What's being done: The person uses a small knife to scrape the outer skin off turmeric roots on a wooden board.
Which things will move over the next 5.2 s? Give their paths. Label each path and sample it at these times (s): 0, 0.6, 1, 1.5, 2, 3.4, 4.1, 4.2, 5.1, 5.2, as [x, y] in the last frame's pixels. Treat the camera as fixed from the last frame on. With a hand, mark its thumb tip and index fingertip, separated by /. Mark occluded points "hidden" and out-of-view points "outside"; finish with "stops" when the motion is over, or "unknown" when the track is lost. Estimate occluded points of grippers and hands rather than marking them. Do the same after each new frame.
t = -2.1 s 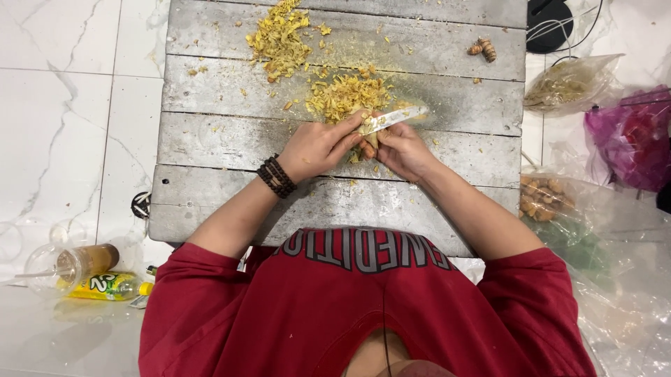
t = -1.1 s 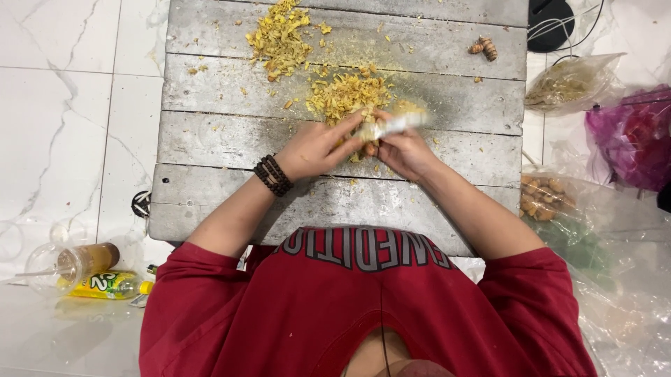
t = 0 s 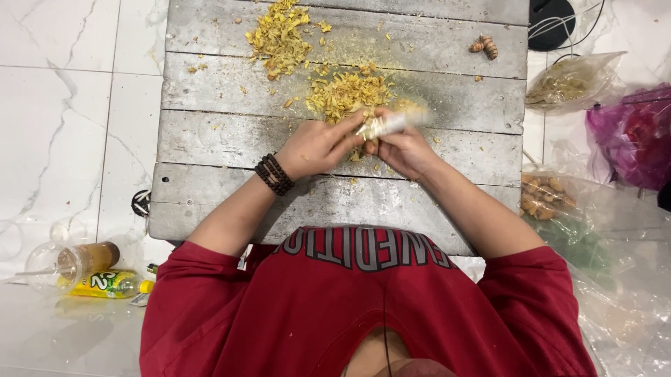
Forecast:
small knife with yellow handle: [382, 126] [384, 116] [361, 106] [323, 101] [338, 70] [393, 127] [392, 114] [393, 130] [390, 125] [389, 133]
peeled pale yellow root: [370, 124] [369, 133] [413, 101] [385, 89] [357, 124] [389, 112] [383, 109] [387, 110] [380, 130] [387, 122]
left hand: [355, 135]/[367, 106] [353, 132]/[367, 109] [367, 123]/[383, 111] [340, 92]/[356, 70] [332, 105]/[343, 69] [370, 135]/[382, 94] [367, 127]/[383, 92] [367, 139]/[382, 99] [367, 136]/[378, 112] [370, 141]/[378, 114]
right hand: [379, 130]/[374, 112] [378, 128]/[367, 122] [419, 107]/[408, 82] [391, 94]/[376, 74] [386, 121]/[347, 124] [396, 127]/[391, 97] [392, 131]/[389, 101] [389, 132]/[386, 92] [391, 145]/[387, 109] [389, 144]/[387, 104]

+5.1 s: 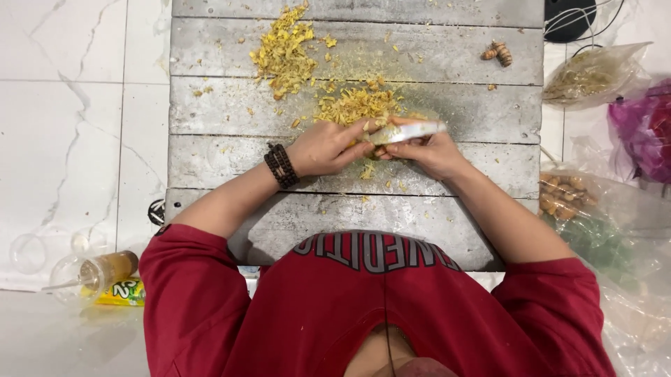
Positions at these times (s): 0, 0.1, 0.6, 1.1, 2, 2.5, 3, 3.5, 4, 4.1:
small knife with yellow handle: [392, 134] [392, 142] [395, 131] [392, 134] [389, 119] [388, 116] [389, 126] [388, 134] [390, 131] [391, 127]
peeled pale yellow root: [384, 139] [390, 132] [384, 129] [389, 125] [383, 128] [383, 127] [383, 129] [386, 120] stops
left hand: [370, 145]/[381, 123] [373, 150]/[380, 124] [370, 142]/[376, 122] [368, 146]/[381, 117] [364, 132]/[371, 119] [367, 130]/[375, 117] [364, 132]/[376, 112] [365, 139]/[380, 107] stops
right hand: [395, 154]/[390, 119] [393, 152]/[389, 114] [391, 147]/[391, 113] [391, 145]/[392, 109] [387, 142]/[383, 113] [387, 136]/[384, 115] [390, 137]/[383, 112] [389, 137]/[384, 104] [388, 136]/[379, 115] [391, 136]/[386, 111]

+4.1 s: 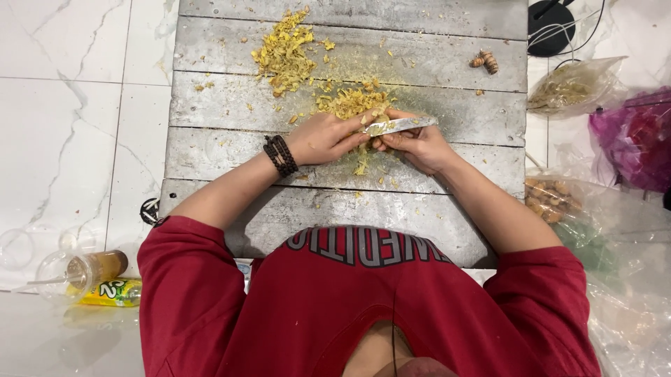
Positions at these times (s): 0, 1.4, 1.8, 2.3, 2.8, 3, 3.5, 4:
small knife with yellow handle: [388, 127] [392, 123] [390, 121] [366, 136] [349, 120] [357, 110] [366, 108] [362, 118]
peeled pale yellow root: [382, 123] [381, 126] [380, 126] [430, 86] [421, 95] [419, 96] [423, 96] [393, 120]
pile of yellow peel shavings: [353, 102] [353, 102] [353, 102] [353, 102] [357, 105] [363, 96] [370, 101] [363, 101]
left hand: [363, 135]/[380, 110] [365, 132]/[383, 104] [362, 127]/[378, 105] [350, 151]/[345, 149] [319, 132]/[323, 125] [326, 109]/[326, 109] [343, 111]/[339, 108] [350, 117]/[351, 111]
right hand: [387, 137]/[382, 114] [387, 137]/[385, 113] [382, 135]/[378, 117] [428, 102]/[427, 75] [420, 112]/[420, 78] [417, 112]/[421, 82] [413, 114]/[426, 79] [391, 132]/[387, 110]

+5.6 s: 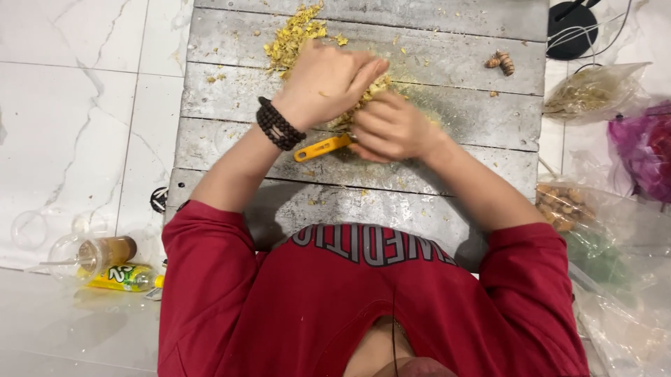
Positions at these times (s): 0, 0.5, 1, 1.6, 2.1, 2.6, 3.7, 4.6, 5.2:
small knife with yellow handle: [338, 142] [338, 142] [338, 142] [338, 142] [338, 142] hidden [346, 135] [343, 120] [340, 123]
peeled pale yellow root: [417, 127] [417, 127] [417, 127] [417, 127] [417, 127] [417, 127] [417, 127] [397, 144] [401, 130]
pile of yellow peel shavings: [369, 96] [369, 96] [369, 96] [369, 96] [369, 96] [369, 96] [369, 96] [355, 106] [355, 100]
left hand: [377, 64]/[357, 74] [362, 93]/[358, 74] [361, 107]/[369, 72] [390, 78]/[390, 27] [348, 39]/[377, 8] [403, 138]/[420, 116] [323, 149]/[326, 131] [316, 145]/[317, 132] [312, 146]/[305, 140]
right hand: [347, 142]/[351, 126] [365, 90]/[367, 39] [359, 88]/[367, 89] [436, 45]/[405, 7] [370, 77]/[378, 24] [475, 12]/outside [442, 255]/[429, 222] [403, 158]/[401, 134] [399, 138]/[399, 123]

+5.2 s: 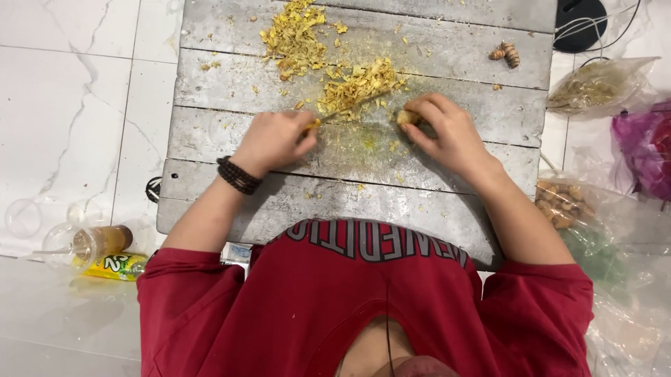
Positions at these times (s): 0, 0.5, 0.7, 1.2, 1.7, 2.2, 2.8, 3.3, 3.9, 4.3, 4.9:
small knife with yellow handle: [344, 109] [375, 102] [378, 105] [375, 103] [378, 103] [377, 103] [378, 106] [387, 102] [388, 105] [389, 102] [396, 95]
peeled pale yellow root: [407, 117] [396, 106] [397, 106] [403, 101] [399, 102] [396, 101] [396, 101] [401, 102] stops
left hand: [315, 133]/[307, 127] [334, 135]/[356, 115] [335, 138]/[360, 116] [332, 137]/[353, 113] [333, 135]/[357, 115] [334, 137]/[360, 115] [330, 142]/[363, 119] [352, 137]/[383, 109] [347, 145]/[380, 114] [345, 144]/[377, 111] [353, 144]/[385, 108]
right hand: [405, 125]/[405, 109] [393, 112]/[398, 100] [394, 112]/[400, 101] [395, 107]/[405, 94] [394, 108]/[406, 97] [389, 107]/[400, 98] [388, 107]/[398, 97] [393, 107]/[404, 98] [390, 112]/[400, 98] [395, 108]/[403, 101] [397, 109]/[405, 103]

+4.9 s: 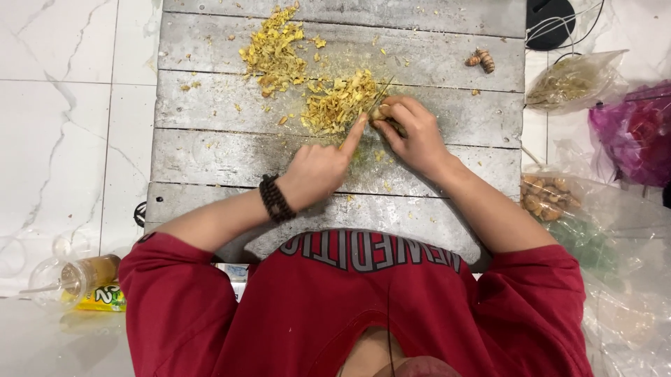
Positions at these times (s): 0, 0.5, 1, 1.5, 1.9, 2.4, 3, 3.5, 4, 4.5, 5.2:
small knife with yellow handle: [371, 107] [359, 126] [361, 124] [360, 124] [361, 118] [366, 122] [367, 123] [385, 103] [368, 122] [370, 120] [367, 110]
left hand: [334, 155]/[362, 119] [327, 169]/[352, 136] [337, 162]/[357, 132] [336, 163]/[355, 132] [334, 160]/[358, 128] [331, 165]/[362, 131] [328, 171]/[359, 135] [347, 142]/[377, 111] [345, 161]/[368, 131] [343, 158]/[368, 129] [325, 145]/[354, 119]

